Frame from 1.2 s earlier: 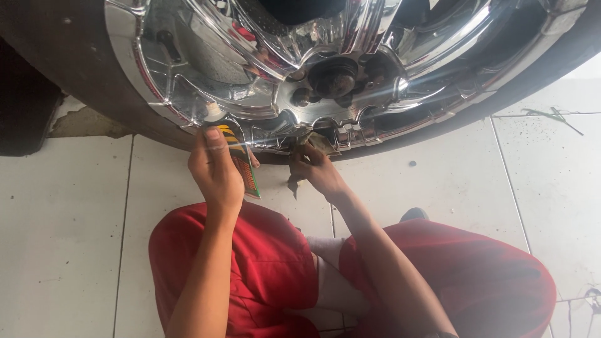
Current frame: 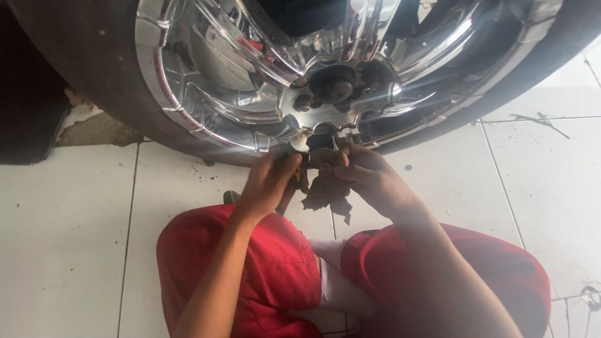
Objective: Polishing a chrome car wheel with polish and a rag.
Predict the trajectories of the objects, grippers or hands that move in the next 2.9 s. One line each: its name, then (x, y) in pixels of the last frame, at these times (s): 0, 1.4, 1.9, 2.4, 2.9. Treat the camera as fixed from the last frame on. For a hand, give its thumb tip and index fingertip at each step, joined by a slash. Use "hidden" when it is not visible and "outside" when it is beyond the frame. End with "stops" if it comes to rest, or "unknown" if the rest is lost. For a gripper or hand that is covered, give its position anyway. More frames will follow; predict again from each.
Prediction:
tube of metal polish: (298, 164) (355, 202) (325, 183) (238, 178) (233, 183)
dirty grey-brown rag: (326, 186) (394, 190) (388, 215) (304, 204) (287, 169)
left hand: (296, 159)/(303, 162) (361, 194)/(362, 210) (323, 179)/(325, 203) (223, 160)/(243, 172) (216, 169)/(246, 178)
right hand: (341, 171)/(317, 160) (398, 214)/(398, 200) (432, 203)/(417, 198) (317, 197)/(314, 200) (277, 180)/(279, 178)

